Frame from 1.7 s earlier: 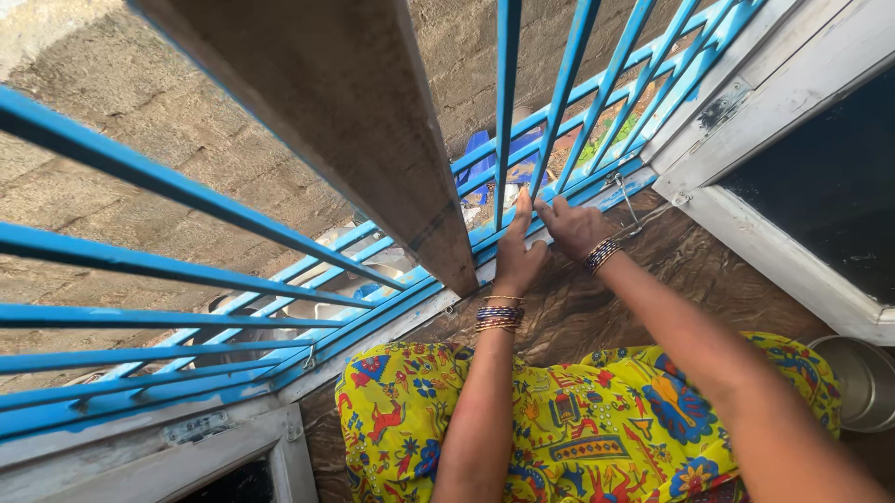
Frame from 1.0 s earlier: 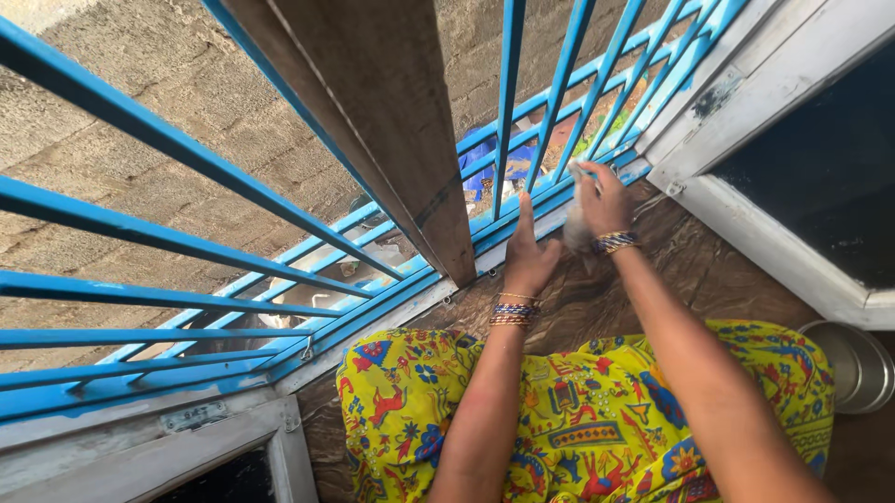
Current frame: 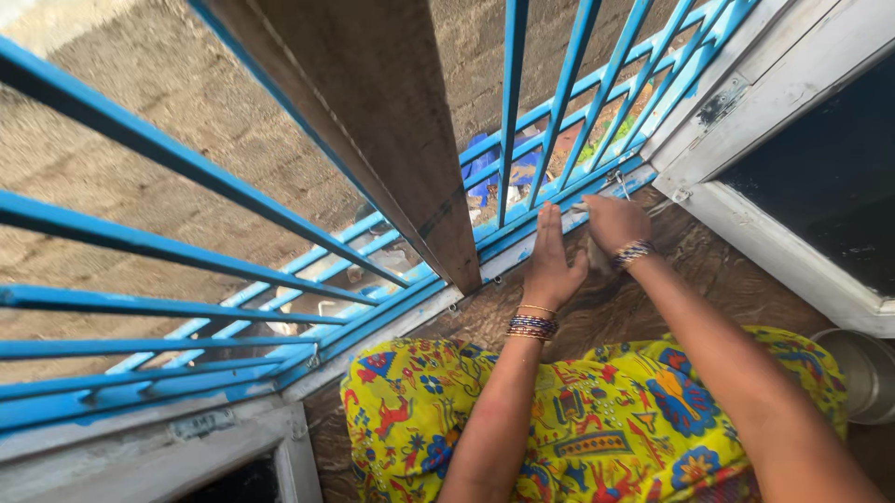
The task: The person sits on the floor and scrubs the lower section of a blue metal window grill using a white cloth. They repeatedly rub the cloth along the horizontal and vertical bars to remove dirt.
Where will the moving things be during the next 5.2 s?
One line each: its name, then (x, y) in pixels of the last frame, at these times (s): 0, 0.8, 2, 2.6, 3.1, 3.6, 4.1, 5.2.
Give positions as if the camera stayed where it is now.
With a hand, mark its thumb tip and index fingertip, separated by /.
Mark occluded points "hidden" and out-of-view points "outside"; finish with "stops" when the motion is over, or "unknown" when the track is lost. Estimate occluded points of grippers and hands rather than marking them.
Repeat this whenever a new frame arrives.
small white cloth: (594, 246) (587, 170) (612, 160) (606, 199) (629, 208) (619, 227) (608, 203) (600, 215)
right hand: (591, 205)/(585, 194) (588, 187)/(589, 156) (618, 171)/(614, 151) (630, 161)/(629, 151) (639, 162)/(641, 151) (640, 180)/(638, 182) (624, 162)/(624, 151) (622, 171)/(618, 152)

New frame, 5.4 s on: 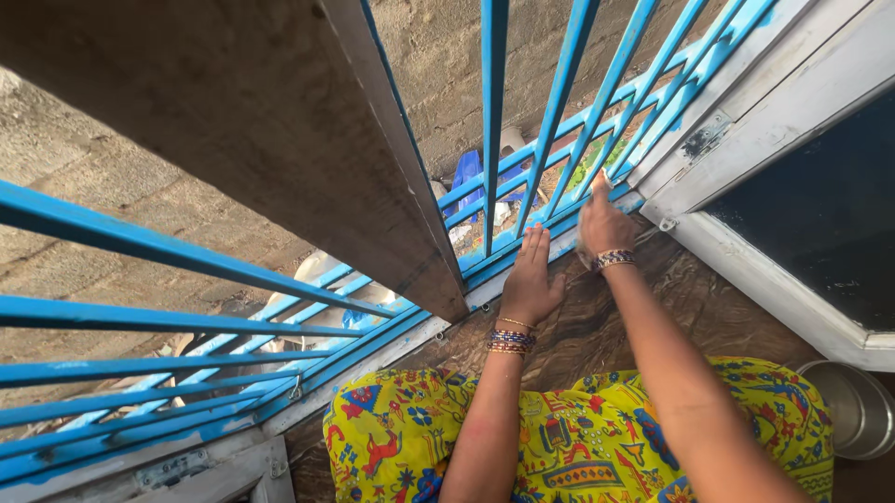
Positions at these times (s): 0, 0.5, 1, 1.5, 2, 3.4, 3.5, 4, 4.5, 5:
small white cloth: (585, 249) (583, 262) (564, 247) (552, 265) (556, 236) (487, 286) (492, 278) (500, 231) (494, 302) (476, 323)
left hand: (563, 274)/(544, 226) (557, 278)/(540, 235) (555, 272)/(543, 231) (534, 266)/(525, 237) (536, 265)/(523, 233) (529, 290)/(495, 244) (522, 291)/(497, 244) (496, 280)/(488, 245) (545, 279)/(510, 240) (559, 282)/(531, 242)
right hand: (592, 203)/(598, 175) (598, 216)/(589, 206) (560, 220)/(569, 190) (564, 236)/(560, 217) (533, 251)/(538, 217) (488, 274)/(494, 246) (497, 268)/(498, 245) (496, 260)/(496, 242) (521, 267)/(495, 255) (467, 285)/(447, 263)

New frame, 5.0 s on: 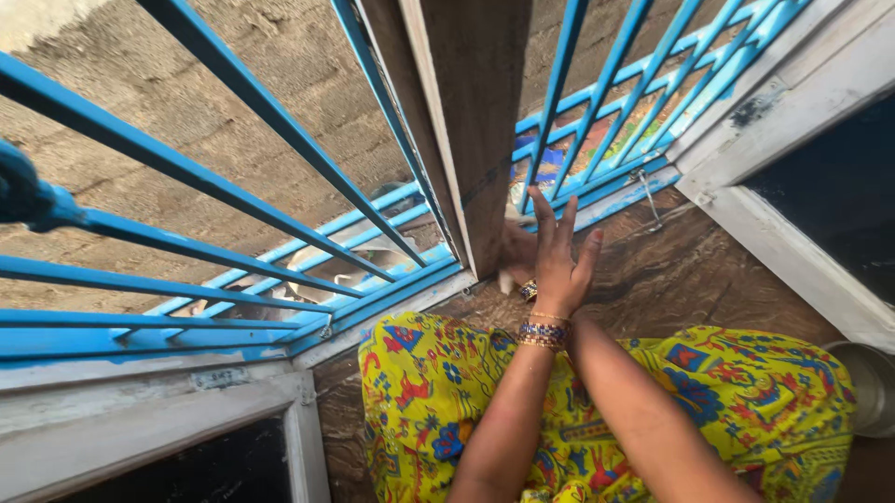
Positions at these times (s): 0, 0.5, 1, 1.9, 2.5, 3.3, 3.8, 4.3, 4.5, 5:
small white cloth: (508, 277) (520, 269) (516, 286) (612, 246) (583, 211) (568, 247) (577, 250) (563, 254) (557, 241) (572, 240)
left hand: (597, 233)/(573, 195) (584, 232)/(573, 205) (582, 234)/(577, 219) (593, 228)/(593, 216) (550, 220)/(539, 210) (551, 217)/(536, 201) (546, 221)/(533, 208) (707, 367)/(716, 334) (709, 378)/(711, 337) (706, 364)/(701, 316)
right hand: (503, 239)/(484, 218) (556, 235)/(526, 204) (535, 245)/(529, 214) (610, 249)/(611, 228) (581, 198)/(581, 184) (570, 209)/(569, 178) (579, 204)/(569, 180) (557, 210)/(558, 205) (559, 200)/(558, 198) (568, 198)/(568, 192)

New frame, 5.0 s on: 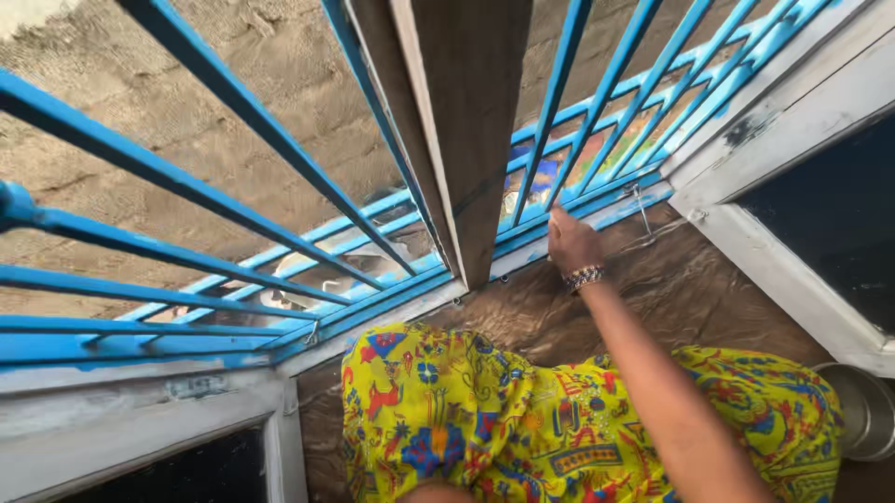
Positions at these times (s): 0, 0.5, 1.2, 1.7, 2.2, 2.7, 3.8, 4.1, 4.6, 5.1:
left hand: (682, 389)/(677, 339) (540, 255)/(507, 230) (536, 251)/(502, 218) (538, 252)/(503, 221) (536, 252)/(503, 218) (532, 252)/(503, 216) (524, 250)/(499, 217) (530, 250)/(505, 214) stops
right hand: (550, 215)/(550, 209) (546, 221)/(546, 209) (563, 216)/(568, 194) (567, 220)/(556, 195) (547, 234)/(543, 211) (551, 228)/(544, 204) (551, 226)/(541, 202) (559, 207)/(557, 184) (554, 215)/(551, 181) (548, 224)/(546, 204)

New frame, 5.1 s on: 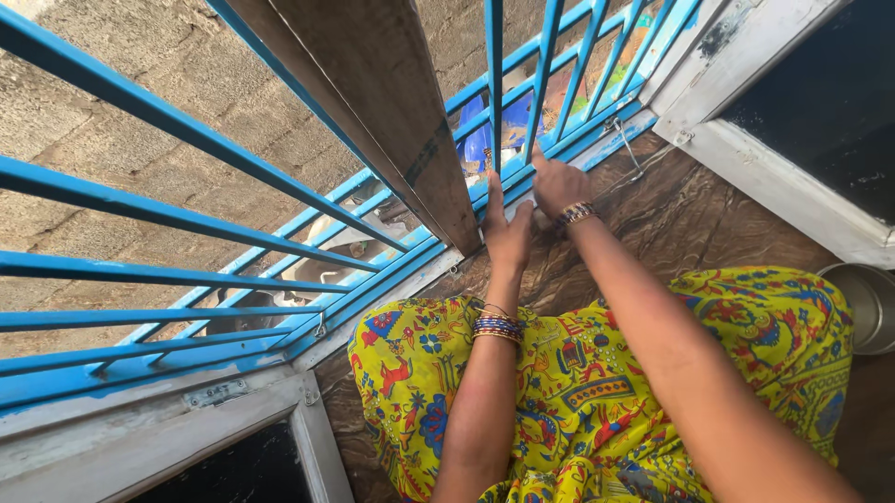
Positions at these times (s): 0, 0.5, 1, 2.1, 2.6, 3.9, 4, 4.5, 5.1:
small white cloth: (543, 218) (555, 221) (555, 211) (562, 201) (549, 200) (535, 225) (533, 224) (526, 229) (539, 243)
left hand: (527, 203)/(492, 173) (529, 206)/(493, 173) (527, 206)/(492, 174) (525, 207)/(493, 176) (524, 209)/(492, 176) (508, 199)/(496, 169) (505, 199)/(496, 169) stops
right hand: (539, 176)/(534, 156) (550, 184)/(539, 148) (545, 166)/(537, 149) (557, 161)/(543, 136) (543, 158)/(536, 136) (527, 184)/(520, 156) (522, 194)/(517, 153) (514, 198)/(501, 166) (532, 203)/(518, 184)

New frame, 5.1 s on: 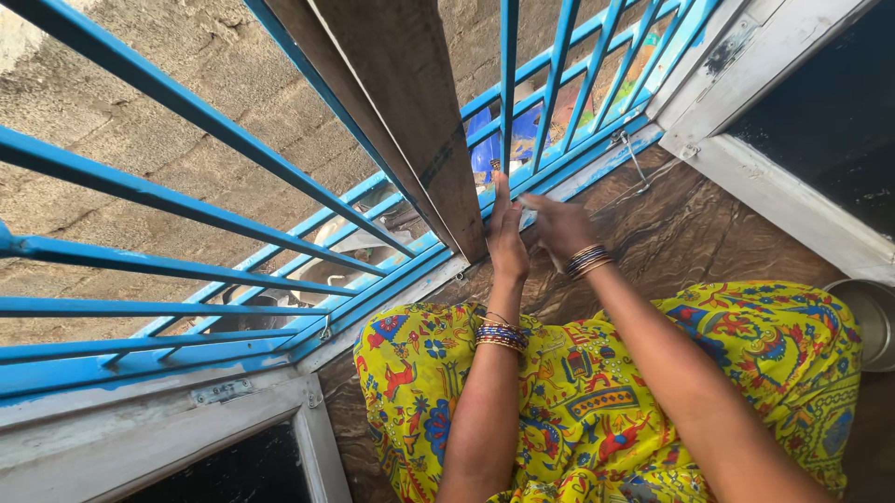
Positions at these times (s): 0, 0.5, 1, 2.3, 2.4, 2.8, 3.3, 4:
small white cloth: (545, 249) (537, 204) (541, 193) (543, 190) (544, 195) (547, 169) (553, 143) (549, 160)
left hand: (512, 205)/(501, 176) (521, 204)/(507, 175) (520, 200)/(507, 173) (523, 206)/(509, 179) (522, 206)/(509, 179) (525, 209)/(507, 178) (524, 207)/(507, 178) (530, 211)/(510, 182)
right hand: (540, 208)/(527, 189) (548, 174)/(541, 176) (546, 158)/(546, 153) (531, 171)/(541, 175) (529, 171)/(542, 178) (528, 150)/(543, 157) (535, 138)/(544, 148) (533, 144)/(547, 153)

